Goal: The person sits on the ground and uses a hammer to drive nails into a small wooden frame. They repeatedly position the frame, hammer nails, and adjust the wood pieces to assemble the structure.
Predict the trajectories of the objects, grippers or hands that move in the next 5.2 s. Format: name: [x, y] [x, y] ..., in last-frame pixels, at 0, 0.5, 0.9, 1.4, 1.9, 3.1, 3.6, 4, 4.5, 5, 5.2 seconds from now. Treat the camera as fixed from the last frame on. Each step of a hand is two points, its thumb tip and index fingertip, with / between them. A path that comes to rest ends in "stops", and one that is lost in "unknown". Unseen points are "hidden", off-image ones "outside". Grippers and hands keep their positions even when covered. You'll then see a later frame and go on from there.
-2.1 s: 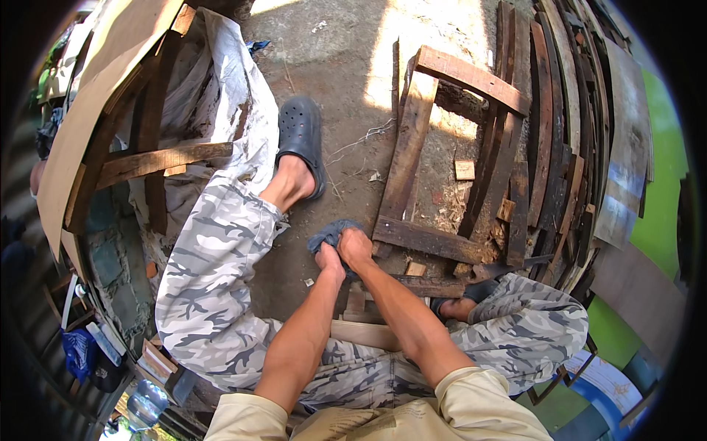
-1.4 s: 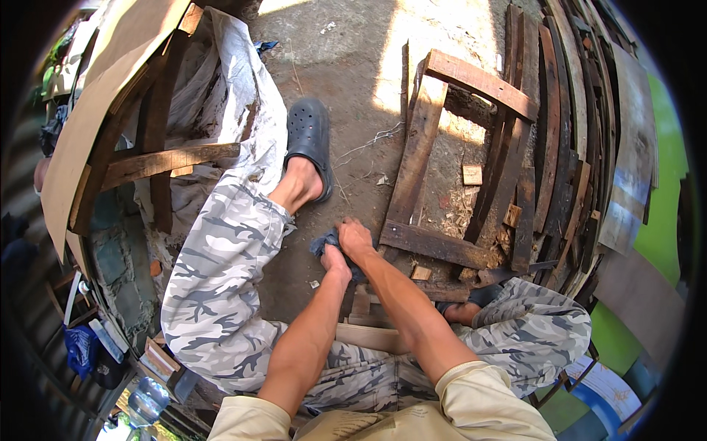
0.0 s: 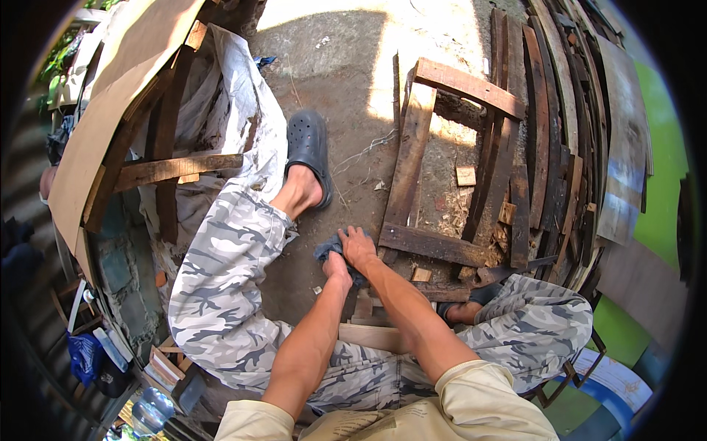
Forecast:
dark gray plastic bag: [329, 249] [327, 249] [337, 241] [346, 244] [335, 248] [347, 214] [351, 219] [343, 215] stops
left hand: [334, 249]/[340, 246] [331, 250]/[335, 249] [328, 255]/[312, 256] [320, 251]/[320, 234] [317, 254]/[306, 257] [331, 224]/[323, 224] [339, 240]/[335, 237] [314, 224]/[311, 217] [326, 232]/[326, 231] [328, 232]/[320, 228] [326, 232]/[319, 230]
right hand: [343, 244]/[338, 229] [343, 247]/[340, 235] [342, 250]/[350, 245] [348, 275]/[369, 268] [345, 249]/[347, 241] [366, 233]/[357, 215] [352, 264]/[346, 252] [350, 245]/[347, 221] [360, 250]/[357, 234] stops

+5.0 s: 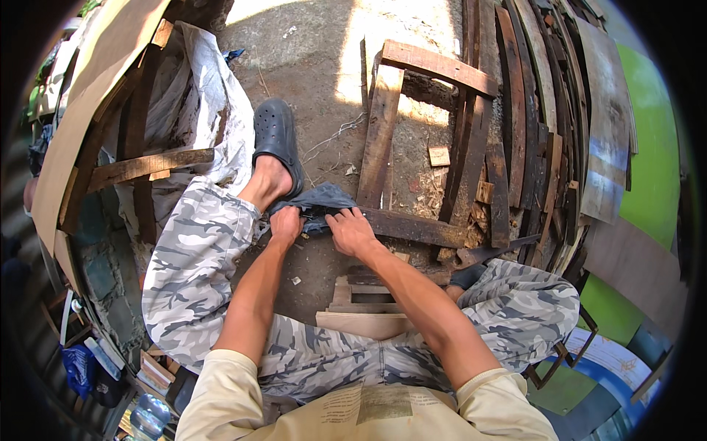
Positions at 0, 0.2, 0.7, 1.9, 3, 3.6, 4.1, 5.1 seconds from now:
claw hammer with wooden handle: hidden hidden hidden [513, 262] [501, 264] [603, 191] [526, 141] [399, 171]
left hand: [304, 220]/[295, 217] [301, 221]/[294, 219] [302, 219]/[297, 219] [310, 212]/[307, 210] [405, 172]/[389, 156] [418, 160]/[413, 143] [375, 145]/[366, 143] [341, 171]/[347, 174]
right hand: [337, 232]/[332, 220] [337, 233]/[333, 222] [342, 245]/[336, 227] [484, 244]/[489, 238] [492, 267]/[493, 266] [603, 227]/[608, 217] [535, 183]/[537, 177] [382, 181]/[388, 179]

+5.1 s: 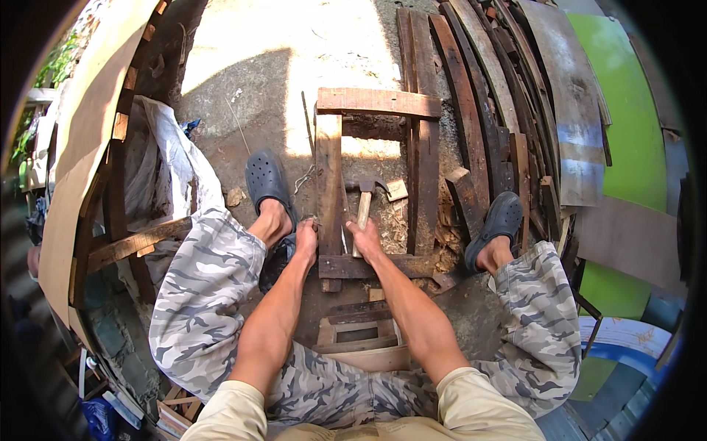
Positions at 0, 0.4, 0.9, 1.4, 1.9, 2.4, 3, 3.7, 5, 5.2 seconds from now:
claw hammer with wooden handle: [363, 209] [358, 213] [359, 217] [443, 222] [441, 202] [427, 181] [441, 94] [443, 119] stops
left hand: [308, 218]/[316, 220] [312, 215]/[311, 219] [311, 212]/[307, 216] [345, 206]/[339, 208] [351, 233]/[343, 226] [353, 234]/[346, 233] [383, 98]/[377, 93] [361, 94]/[350, 88] [418, 107]/[416, 103] [419, 110]/[416, 106]
right hand: [347, 222]/[354, 218] [341, 224]/[346, 224] [345, 230]/[356, 230] [429, 243]/[441, 240] [444, 233]/[452, 224] [423, 206]/[437, 202] [423, 107]/[436, 109] [419, 118]/[437, 131] [425, 121]/[431, 131] [426, 119]/[432, 130]

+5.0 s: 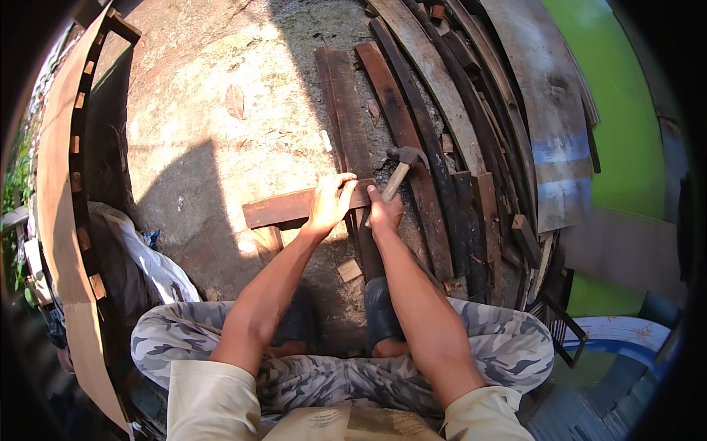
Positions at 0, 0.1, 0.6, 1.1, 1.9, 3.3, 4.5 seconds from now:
claw hammer with wooden handle: [395, 181] [395, 176] [392, 173] [392, 173] [399, 183] [389, 221] [380, 220]
left hand: [355, 184]/[353, 177] [357, 185]/[355, 178] [357, 185]/[355, 179] [357, 185]/[355, 178] [361, 187]/[360, 180] stops
right hand: [370, 187]/[380, 190] [370, 185]/[381, 189] [369, 182]/[380, 187] [369, 182]/[383, 188] [376, 197]/[390, 201] [377, 241]/[389, 236] [373, 241]/[385, 237]

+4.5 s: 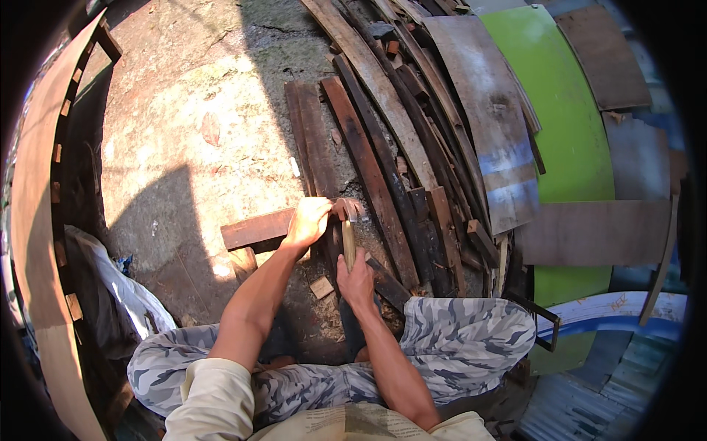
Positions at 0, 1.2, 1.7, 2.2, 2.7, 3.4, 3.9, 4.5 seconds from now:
left hand: [329, 213]/[331, 207] [330, 213]/[331, 207] [328, 214]/[331, 208] [329, 213]/[330, 208] [329, 213]/[330, 209] [327, 213]/[330, 208] [317, 199]/[309, 194] [315, 204]/[293, 213]

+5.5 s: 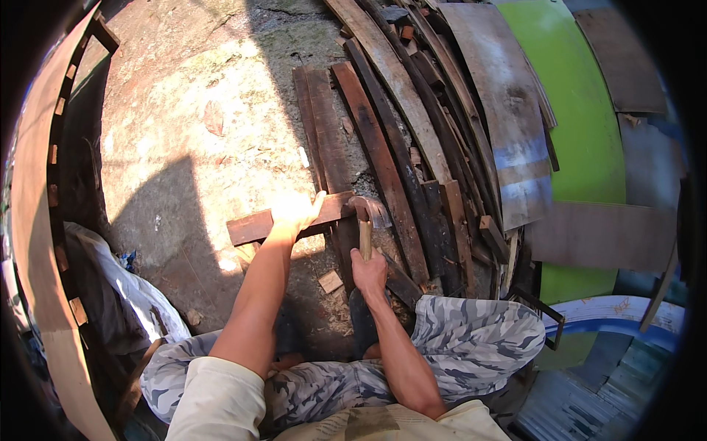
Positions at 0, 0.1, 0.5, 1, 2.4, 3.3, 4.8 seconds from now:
claw hammer with wooden handle: [366, 234] [378, 230] [379, 232] [374, 243] [357, 235] [366, 238] [357, 179]
left hand: [322, 195]/[302, 204] [321, 195]/[301, 204] [322, 197]/[301, 204] [322, 196]/[301, 202] [319, 198]/[299, 200] [320, 197]/[299, 198] [230, 215]/[226, 222]
right hand: [354, 245]/[360, 253] [359, 240]/[365, 251] [362, 246]/[365, 251] [353, 246]/[356, 254] [349, 246]/[352, 252] [350, 244]/[357, 246] [342, 195]/[352, 190]

